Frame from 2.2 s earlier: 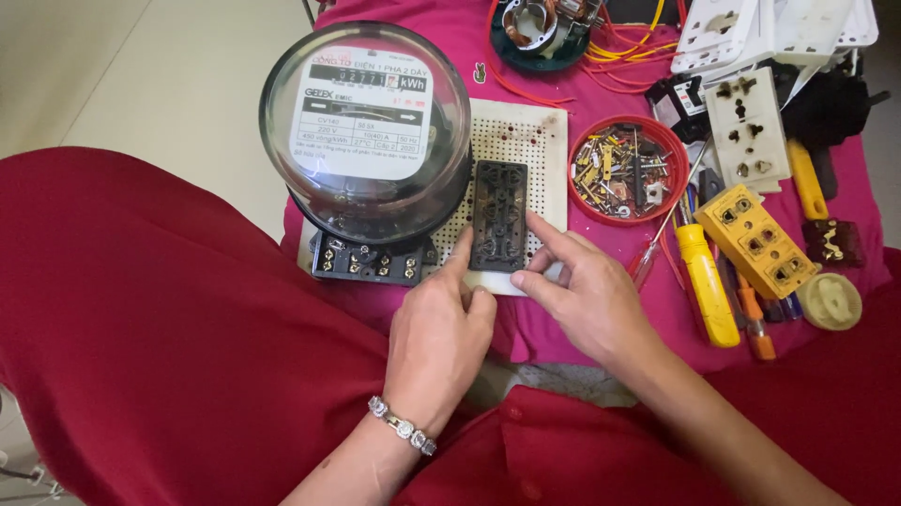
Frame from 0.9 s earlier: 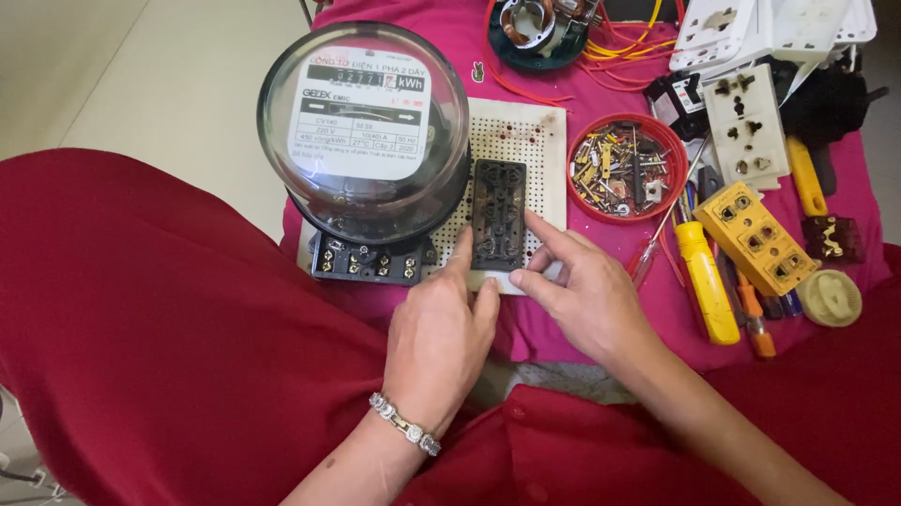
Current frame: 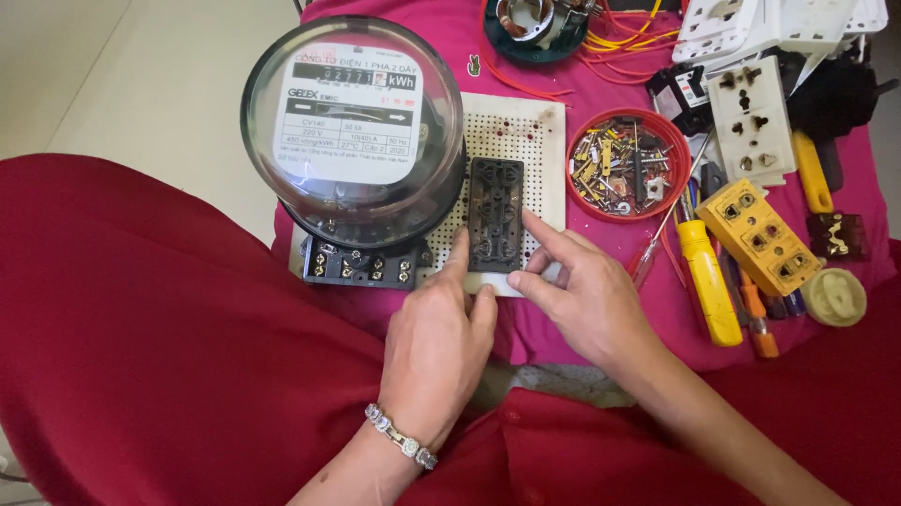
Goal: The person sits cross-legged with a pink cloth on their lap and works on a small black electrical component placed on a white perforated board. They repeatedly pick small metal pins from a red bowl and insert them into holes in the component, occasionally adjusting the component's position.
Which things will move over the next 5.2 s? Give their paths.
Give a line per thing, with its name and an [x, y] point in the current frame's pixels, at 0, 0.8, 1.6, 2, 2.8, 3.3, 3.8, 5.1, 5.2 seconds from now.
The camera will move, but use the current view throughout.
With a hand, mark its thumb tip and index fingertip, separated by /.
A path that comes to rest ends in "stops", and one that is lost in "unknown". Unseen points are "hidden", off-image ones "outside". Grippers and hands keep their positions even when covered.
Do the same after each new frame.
left hand: [480, 299]/[453, 235] [483, 297]/[456, 234] [483, 297]/[456, 235] [483, 302]/[457, 235] [503, 292]/[501, 233] [495, 287]/[500, 232] [490, 281]/[499, 235] [492, 285]/[502, 239] [494, 283]/[507, 242]
right hand: [520, 286]/[525, 214] [522, 285]/[528, 212] [521, 284]/[527, 207] [522, 285]/[526, 209] [524, 287]/[525, 210] [522, 285]/[526, 211] [525, 293]/[544, 201] [526, 287]/[524, 217] [523, 292]/[522, 224]

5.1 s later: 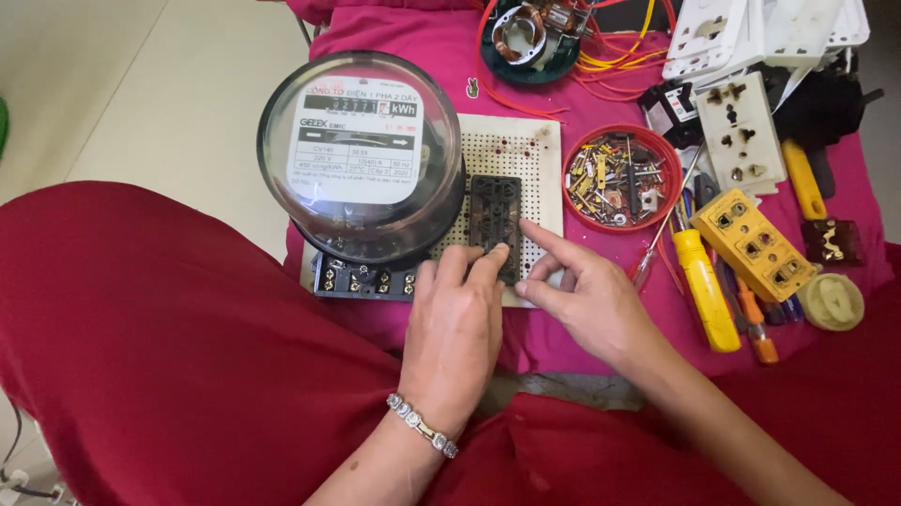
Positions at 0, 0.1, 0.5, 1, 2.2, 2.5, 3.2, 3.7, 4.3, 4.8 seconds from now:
right hand: [527, 293]/[523, 226] [524, 297]/[521, 233] [608, 248]/[604, 236] [684, 205]/[672, 204] [684, 196]/[672, 195] [649, 206]/[654, 199] [691, 192]/[676, 188] [676, 195]/[670, 189] [649, 194]/[651, 186] [636, 210]/[646, 205]

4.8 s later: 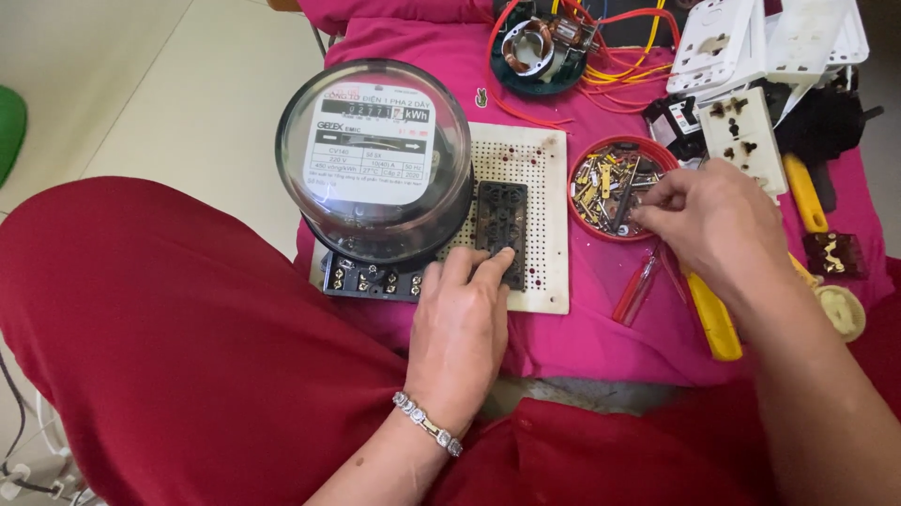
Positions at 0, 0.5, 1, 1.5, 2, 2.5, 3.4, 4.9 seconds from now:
right hand: [642, 217]/[651, 212] [644, 209]/[640, 207] [660, 213]/[640, 216] [624, 226]/[603, 226] [642, 220]/[619, 217] [618, 224]/[603, 222] [604, 247]/[602, 234] [621, 248]/[614, 242]

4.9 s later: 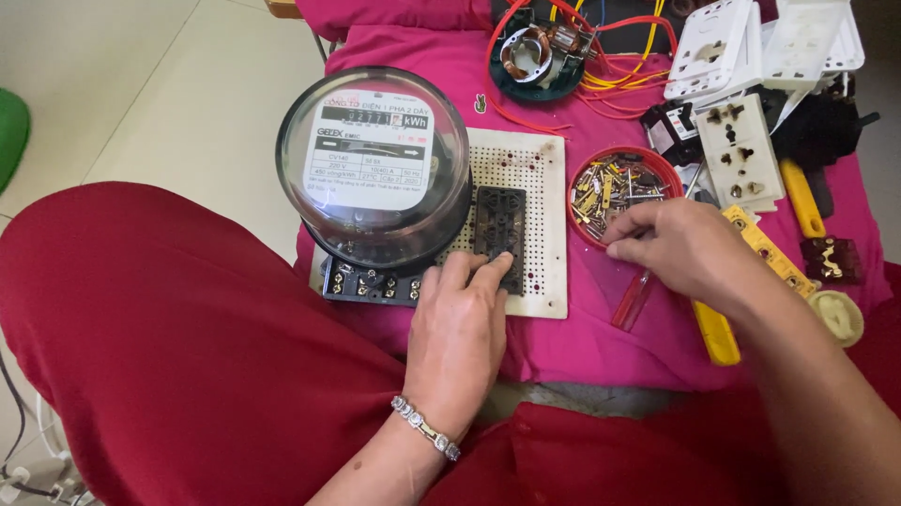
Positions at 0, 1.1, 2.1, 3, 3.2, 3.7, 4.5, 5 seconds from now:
right hand: [617, 253]/[611, 247] [624, 210]/[623, 205] [684, 217]/[659, 208] [691, 219]/[666, 211] [682, 207]/[662, 200] [674, 198]/[658, 192] [664, 204]/[659, 197] [657, 207]/[660, 208]

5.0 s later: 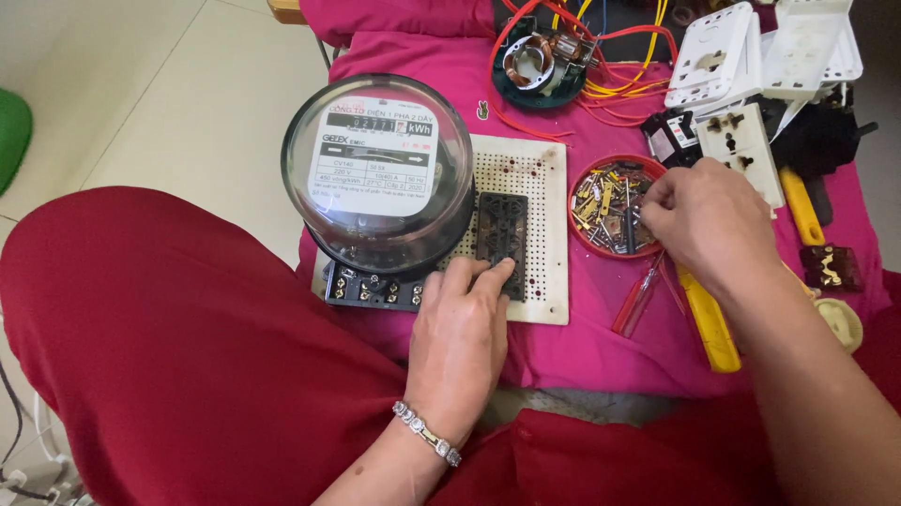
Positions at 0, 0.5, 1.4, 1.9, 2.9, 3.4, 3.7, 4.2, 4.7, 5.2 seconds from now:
small metal screw: hidden [672, 180] [519, 291] [516, 286] [516, 287] [516, 289] [517, 286] [514, 288] hidden hidden
right hand: [657, 211]/[660, 212] [676, 188]/[666, 161] [529, 297]/[528, 283] [524, 296]/[522, 287] [527, 301]/[524, 290] [521, 306]/[525, 289] [527, 298]/[527, 290] [517, 298]/[522, 290] stops

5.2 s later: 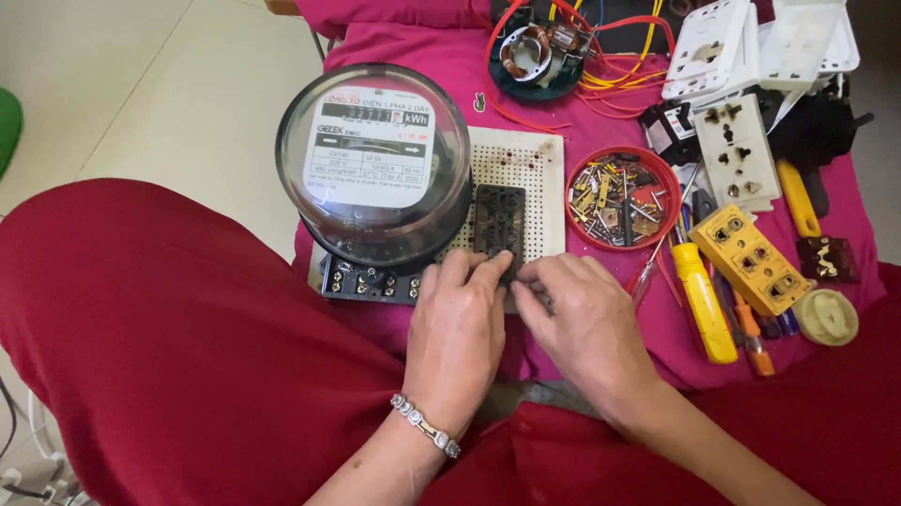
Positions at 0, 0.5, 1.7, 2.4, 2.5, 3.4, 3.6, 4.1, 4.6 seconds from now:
right hand: [516, 292]/[522, 284] [510, 288]/[532, 289] [516, 288]/[537, 291] [525, 300]/[534, 291] [528, 302]/[539, 292] [518, 295]/[531, 289] stops

